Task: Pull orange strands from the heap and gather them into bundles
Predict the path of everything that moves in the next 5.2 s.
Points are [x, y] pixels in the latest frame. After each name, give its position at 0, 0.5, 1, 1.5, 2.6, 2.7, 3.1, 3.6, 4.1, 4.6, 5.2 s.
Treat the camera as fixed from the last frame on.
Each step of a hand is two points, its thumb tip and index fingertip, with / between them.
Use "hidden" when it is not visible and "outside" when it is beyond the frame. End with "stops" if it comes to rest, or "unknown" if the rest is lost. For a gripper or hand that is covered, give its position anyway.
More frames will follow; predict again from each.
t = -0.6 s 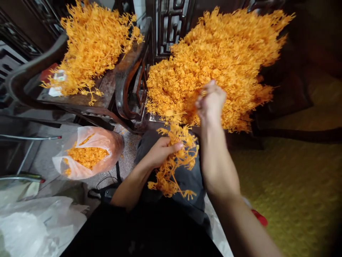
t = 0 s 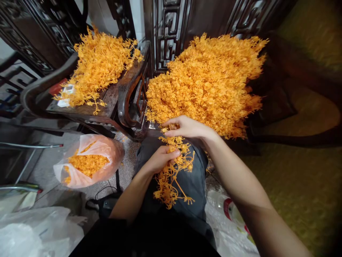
bunch of branching orange strands: [173, 166] [171, 167] [170, 165] [171, 167] [170, 167] [170, 167] [170, 166] [170, 167] [170, 171] [168, 166] [163, 168]
handful of small orange sprigs: hidden hidden hidden hidden [190, 103] [188, 109] [189, 114] hidden hidden hidden hidden
left hand: [182, 152]/[175, 159] [180, 152]/[174, 158] [181, 151]/[174, 158] [182, 154]/[174, 160] [181, 155]/[176, 162] [181, 154]/[177, 162] [181, 154]/[176, 161] [180, 154]/[176, 162] [183, 157]/[177, 165] [176, 150]/[171, 158] [173, 151]/[171, 158]
right hand: [165, 133]/[163, 130] [187, 97]/[189, 105] [177, 119]/[170, 117] [172, 132]/[171, 135] [183, 97]/[187, 103] [180, 106]/[182, 108] [185, 101]/[185, 111] [167, 131]/[170, 131] [162, 142]/[170, 142] [184, 113]/[184, 117] [197, 107]/[201, 115]

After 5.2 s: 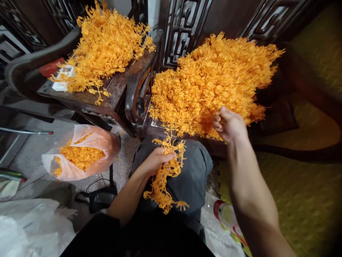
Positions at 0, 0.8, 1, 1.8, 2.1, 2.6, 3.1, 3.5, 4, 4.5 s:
bunch of branching orange strands: [167, 168] [172, 165] [173, 166] [173, 172] [172, 168] [172, 166] [172, 164] [172, 163] [172, 165] [173, 167]
handful of small orange sprigs: hidden [210, 125] [200, 132] hidden hidden hidden [213, 142] [197, 158] [208, 176] [225, 206]
left hand: [180, 152]/[175, 158] [182, 148]/[177, 155] [185, 150]/[180, 155] [188, 157]/[179, 162] [182, 151]/[179, 157] [181, 147]/[180, 150] [177, 145]/[174, 149] [177, 143]/[173, 147] [175, 142]/[171, 147] [178, 140]/[175, 144]
right hand: [211, 109]/[211, 117] [209, 115]/[206, 113] [183, 135]/[179, 124] [184, 124]/[179, 129] [194, 134]/[189, 131] [208, 132]/[201, 129] [211, 136]/[213, 139] [189, 159]/[192, 158] [218, 144]/[211, 146] [207, 204]/[199, 208]

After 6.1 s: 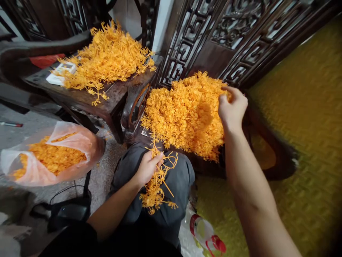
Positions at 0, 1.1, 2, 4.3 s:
left hand: [164, 152]/[160, 158] [165, 157]/[168, 155] [162, 152]/[161, 156] [159, 146]/[163, 147]
right hand: [219, 95]/[218, 90] [166, 160]/[165, 160] [201, 157]/[203, 157] [155, 164]/[158, 163]

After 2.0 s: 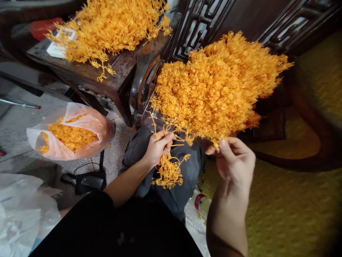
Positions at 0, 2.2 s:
left hand: [174, 134]/[172, 139] [170, 129]/[175, 130]
right hand: [221, 141]/[222, 141] [166, 146]/[169, 146]

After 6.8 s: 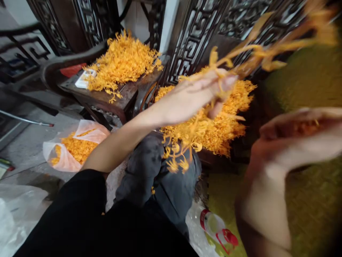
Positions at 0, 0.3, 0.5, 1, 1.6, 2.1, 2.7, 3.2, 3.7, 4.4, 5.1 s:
bunch of branching orange strands: [208, 104] [189, 87] [180, 86] [182, 90] [184, 100] [195, 169] [169, 149] [160, 150] [160, 154] [163, 153] [157, 150]
left hand: [225, 77]/[219, 101] [202, 68]/[197, 77] [195, 57]/[192, 72] [194, 53]/[191, 77] [197, 67]/[196, 88] [206, 174]/[206, 170] [178, 150]/[179, 149] [166, 149]/[163, 155] [172, 154]/[161, 157] [171, 158]/[159, 160] [165, 153]/[155, 157]
right hand: [336, 98]/[285, 117] [245, 56]/[242, 70] [227, 69]/[228, 80] [189, 121]/[187, 116] [184, 124]/[208, 103] [215, 136]/[196, 141] [168, 169]/[172, 152] [179, 137]/[174, 134] unknown

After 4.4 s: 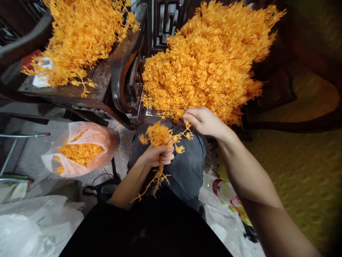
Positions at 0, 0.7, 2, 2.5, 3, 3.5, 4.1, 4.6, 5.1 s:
bunch of branching orange strands: [161, 146] [154, 146] [159, 144] [161, 144] [169, 147] [164, 149] stops
handful of small orange sprigs: hidden [189, 142] hidden [196, 140] [206, 111] [216, 84] [192, 109] [189, 112] [187, 115]
left hand: [171, 152]/[159, 155] [162, 149]/[154, 152] [169, 139]/[158, 147] [171, 139]/[159, 147] [181, 152]/[167, 154] [175, 149]/[162, 151] [178, 149]/[165, 151] stops
right hand: [182, 117]/[186, 123] [192, 122]/[181, 131] [201, 125]/[197, 129] [187, 135]/[186, 130] [214, 114]/[208, 106] [217, 69]/[210, 86] [189, 94]/[184, 100] [170, 122]/[175, 127] [184, 107]/[185, 105]

